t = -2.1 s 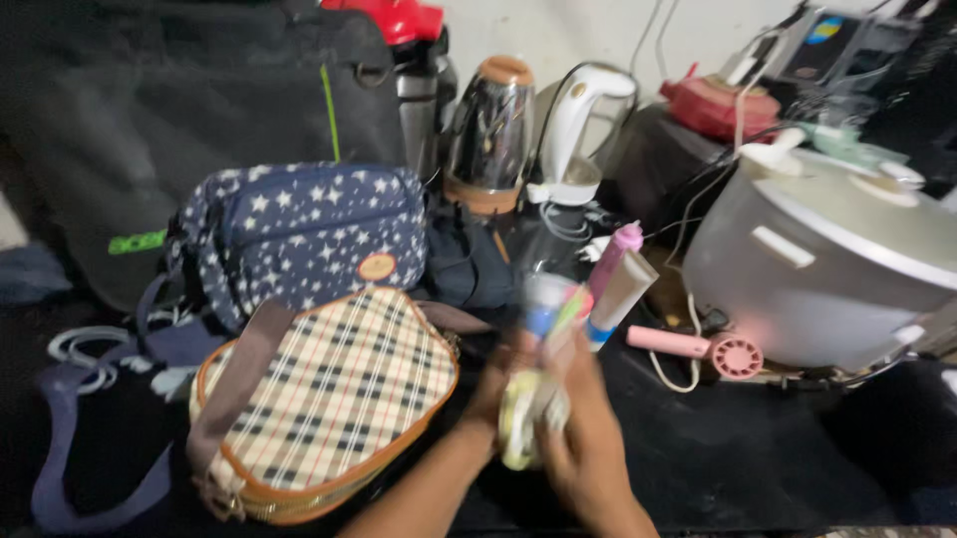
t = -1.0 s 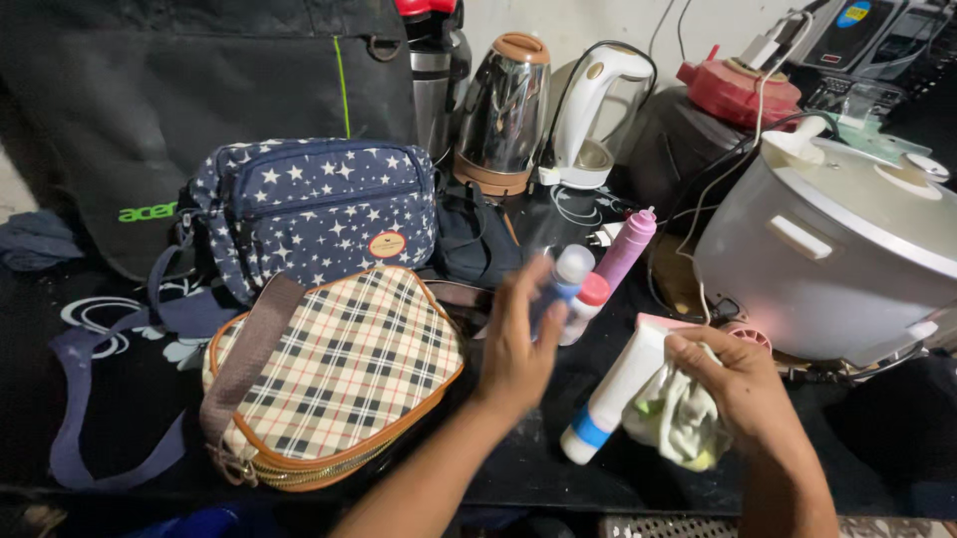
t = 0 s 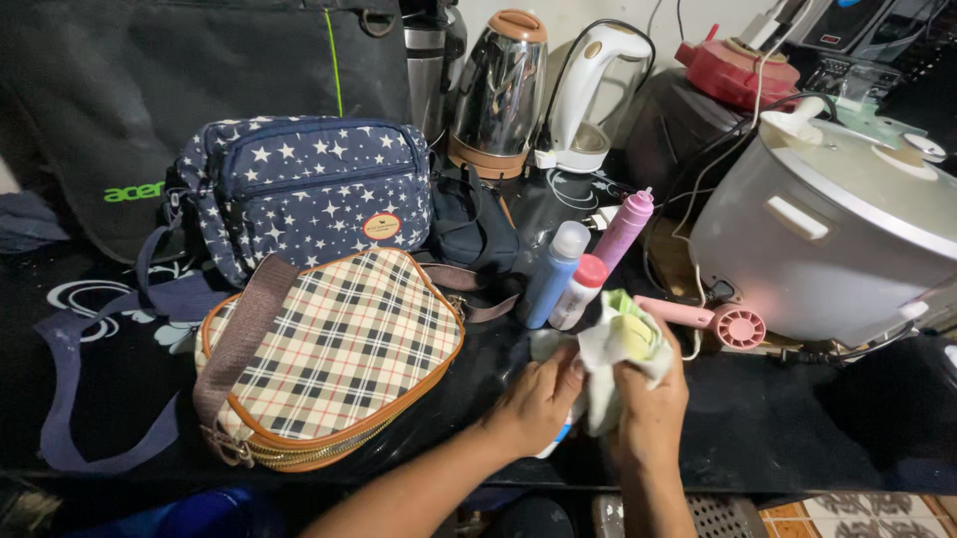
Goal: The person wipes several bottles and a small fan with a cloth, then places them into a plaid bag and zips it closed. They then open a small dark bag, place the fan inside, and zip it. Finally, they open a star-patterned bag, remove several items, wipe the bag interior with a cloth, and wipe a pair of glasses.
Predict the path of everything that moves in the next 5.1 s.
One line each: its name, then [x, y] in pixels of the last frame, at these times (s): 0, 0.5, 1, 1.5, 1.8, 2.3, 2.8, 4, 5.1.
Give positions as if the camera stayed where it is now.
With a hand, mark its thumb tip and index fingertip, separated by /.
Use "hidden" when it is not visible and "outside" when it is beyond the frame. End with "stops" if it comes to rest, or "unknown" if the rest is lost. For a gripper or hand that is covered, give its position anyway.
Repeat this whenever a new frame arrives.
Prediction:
white tube with blue band: [574, 407] [571, 291] [562, 298] stops
tall pink bottle: [622, 232] [622, 232] [622, 232] [699, 272] [618, 368] [613, 331] [601, 394] [616, 369] [625, 315]
white and green cloth: [618, 353] [591, 392] [649, 395] [649, 395] [649, 395] [591, 407] [641, 340] [657, 422] [643, 473]
left hand: [592, 365]/[584, 367] [565, 345]/[556, 333] [546, 342]/[531, 318] [599, 390]/[587, 338] [606, 390]/[612, 351] [584, 355]/[602, 363] [603, 384]/[601, 400] [599, 387]/[611, 375] [351, 423]/[367, 346]
right hand: [624, 351]/[645, 314] [585, 391]/[594, 348] [660, 256]/[684, 227] [694, 265]/[722, 249] [648, 355]/[657, 330] [630, 386]/[637, 348] [664, 311]/[656, 296] [660, 379]/[662, 355] [609, 316]/[633, 293]

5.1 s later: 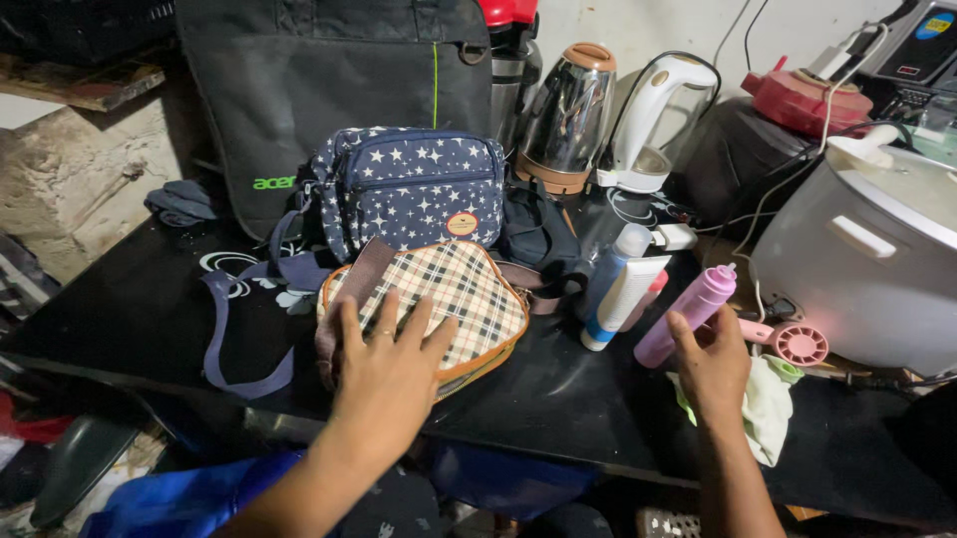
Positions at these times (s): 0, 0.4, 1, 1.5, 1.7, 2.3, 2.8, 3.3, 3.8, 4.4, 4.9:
white tube with blue band: [622, 300] [622, 300] [622, 300] [622, 300] [622, 300] [622, 300] [637, 299] [464, 288] [442, 285] [461, 319] [473, 305]
tall pink bottle: [685, 315] [675, 316] [675, 316] [675, 316] [711, 318] [449, 296] [445, 287] hidden hidden hidden hidden
plaid bag with brown strap: [429, 311] [451, 331] [438, 351] [445, 333] [450, 319] [443, 315] [441, 315] [419, 333] [415, 320] [422, 320] [431, 329]
left hand: [434, 379]/[452, 315] [432, 298]/[456, 258] [406, 266]/[407, 229] [423, 300]/[449, 290] [438, 294]/[452, 248] [437, 335]/[447, 243] [430, 360]/[442, 242] [402, 347]/[430, 243] [414, 298]/[425, 261] [484, 296]/[481, 279] [487, 325]/[473, 316]
right hand: [669, 315]/[693, 297] [694, 340]/[711, 312] [487, 445]/[490, 396] [710, 278]/[755, 255] [734, 294]/[772, 283] [476, 277]/[504, 237] [633, 280]/[671, 258] [511, 269]/[536, 253] [473, 306]/[475, 293] [495, 342]/[503, 344] [529, 325]/[532, 313]

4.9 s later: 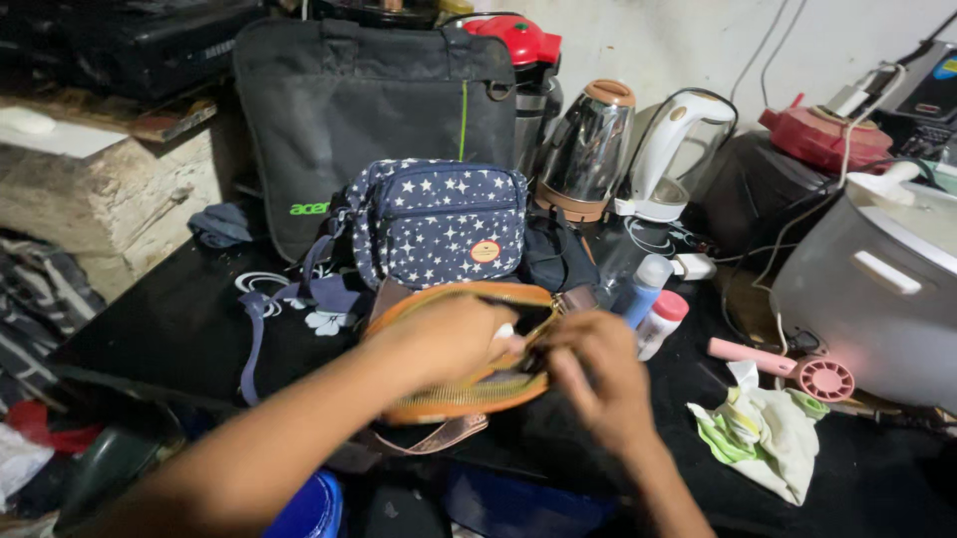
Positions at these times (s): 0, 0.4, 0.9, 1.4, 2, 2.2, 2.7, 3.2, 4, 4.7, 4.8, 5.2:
blue bottle with clear cap: [640, 294] [633, 303] [510, 308] [429, 299] [449, 331] stops
white tube with blue band: [504, 332] [505, 377] hidden hidden hidden hidden hidden hidden hidden hidden hidden hidden
small white bottle with red-pink cap: [659, 323] [659, 323] [659, 323] [659, 323] [657, 326] [657, 326] [577, 298] [585, 339] [539, 358] [588, 325] [595, 321] [620, 304]
plaid bag with brown strap: [464, 354] [471, 375] [457, 360] [449, 373] [466, 378] [488, 371] [517, 370] [505, 372] [497, 372] [505, 373] [513, 372] [620, 363]
left hand: [518, 352]/[502, 342] [480, 462]/[490, 406] [404, 363]/[425, 347] [404, 352]/[428, 334] [429, 376]/[423, 334] [473, 361]/[458, 335] [505, 365]/[486, 351] [484, 397]/[471, 376] [453, 386]/[450, 366] [498, 393]/[410, 323] [519, 389]/[431, 320] [572, 293]/[588, 279]
right hand: [560, 353]/[562, 341] [625, 304]/[648, 260] [558, 320]/[616, 277] [514, 357]/[505, 313] [576, 295]/[566, 276] [658, 320]/[674, 283] [611, 321]/[620, 274] [599, 381]/[601, 319] [552, 388]/[555, 333] [643, 394]/[624, 362] [627, 435]/[613, 401] [615, 454]/[607, 434]

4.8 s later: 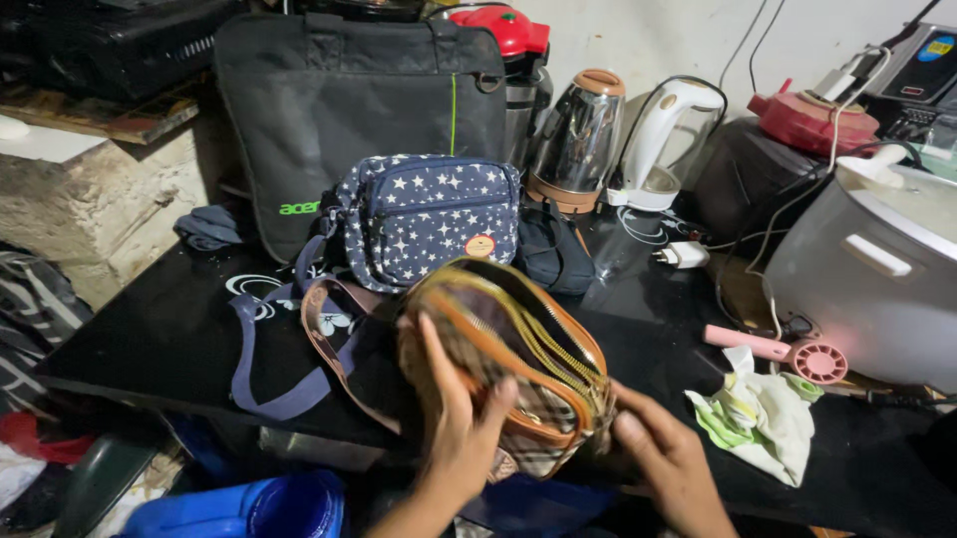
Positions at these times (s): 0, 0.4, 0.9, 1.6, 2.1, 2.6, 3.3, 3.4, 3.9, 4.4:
small white bottle with red-pink cap: [587, 313] [612, 295] [612, 295] [612, 295] [612, 295] [612, 295] [612, 295] [612, 295] [612, 295] hidden
plaid bag with brown strap: [508, 366] [614, 353] [610, 326] [610, 329] [599, 339] [598, 333] [623, 344] [606, 338] [620, 335] [596, 343]
left hand: [514, 383]/[424, 318] [564, 286]/[579, 271] [570, 435]/[542, 285] [572, 431]/[555, 299] [577, 418]/[562, 304] [576, 422]/[555, 298] [579, 410]/[554, 295] [579, 411]/[546, 290] [574, 409]/[576, 354] [574, 402]/[560, 307]
right hand: [623, 423]/[609, 391] [612, 443]/[603, 423] [549, 392]/[550, 340] [560, 373]/[570, 353] [643, 293]/[653, 296] [607, 317]/[632, 313] [717, 256]/[716, 249] [649, 286]/[650, 269] [520, 355]/[537, 331] [604, 294]/[618, 292]

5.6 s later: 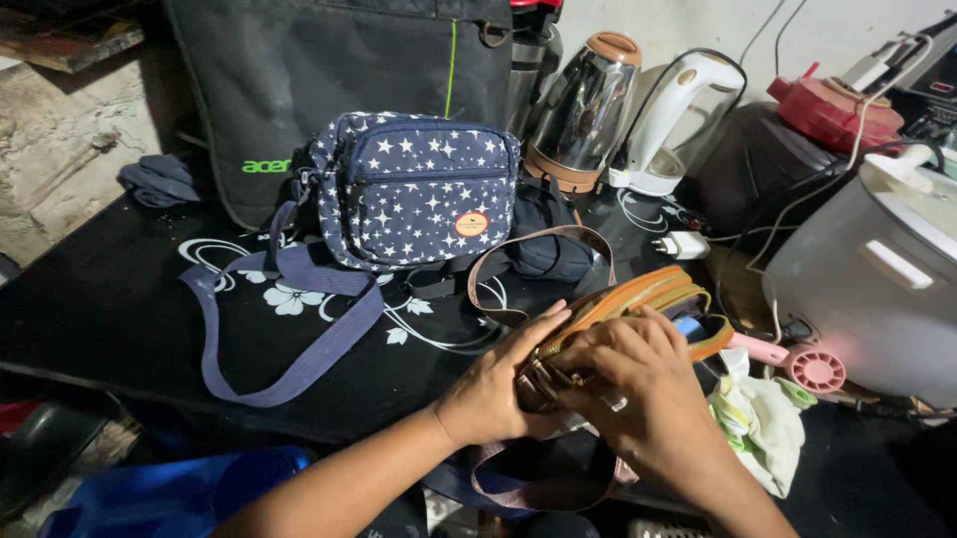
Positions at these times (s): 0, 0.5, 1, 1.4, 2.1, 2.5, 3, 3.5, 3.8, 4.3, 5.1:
plaid bag with brown strap: [625, 336] [628, 341] [622, 354] [618, 329] [661, 242] [668, 245] [677, 247] [677, 247] [675, 244] [665, 245] [665, 245]
small dark pouch bag: [550, 239] [550, 239] [550, 239] [550, 239] [573, 208] [560, 199] [556, 196] [565, 202] [575, 204] [618, 291] [618, 291]
left hand: [572, 422]/[563, 310] [571, 424]/[557, 306] [568, 421]/[571, 321] [597, 388]/[574, 305] [563, 237]/[579, 226] [607, 229]/[618, 219] [579, 216]/[583, 205] [574, 263]/[579, 225] [587, 243]/[581, 229] [728, 334]/[724, 320] [789, 353]/[791, 321]
right hand: [573, 406]/[569, 352] [566, 389]/[567, 364] [734, 311]/[757, 291] [677, 373]/[715, 341] [654, 280]/[741, 252] [668, 286]/[740, 246] [585, 354]/[585, 332] [617, 310]/[626, 309] [723, 286]/[737, 268] [648, 301]/[653, 286] [643, 307]/[647, 300]

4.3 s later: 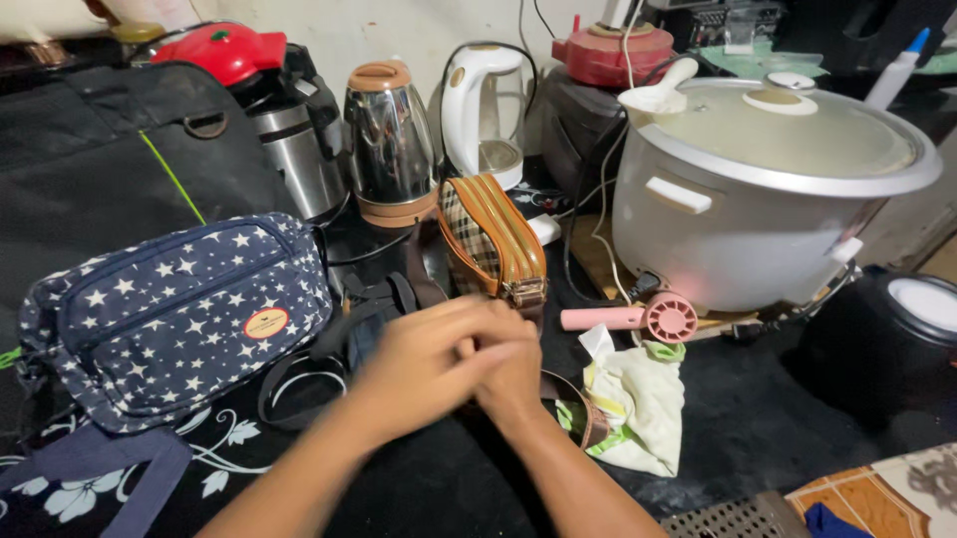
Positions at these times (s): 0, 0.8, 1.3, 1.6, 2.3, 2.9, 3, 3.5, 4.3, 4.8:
small pink handheld fan: [643, 318] [643, 318] [648, 323] [651, 323] [651, 322] [653, 322] [653, 322] [645, 319] [654, 322] [663, 300]
left hand: [500, 361]/[501, 343] [635, 315]/[624, 283] [628, 338]/[596, 295] [626, 344]/[596, 298] [642, 326]/[598, 312] [639, 320]/[598, 310] [641, 323]/[598, 311] [609, 335]/[593, 305] [615, 331]/[605, 307] [625, 325]/[612, 298]
right hand: [459, 334]/[462, 315] [461, 340]/[468, 328] [447, 352]/[457, 336] [443, 355]/[451, 339] [450, 353]/[456, 339] [449, 354]/[456, 339] [449, 353]/[455, 339] [447, 354]/[453, 339] [436, 359]/[446, 329] [560, 434]/[565, 409]

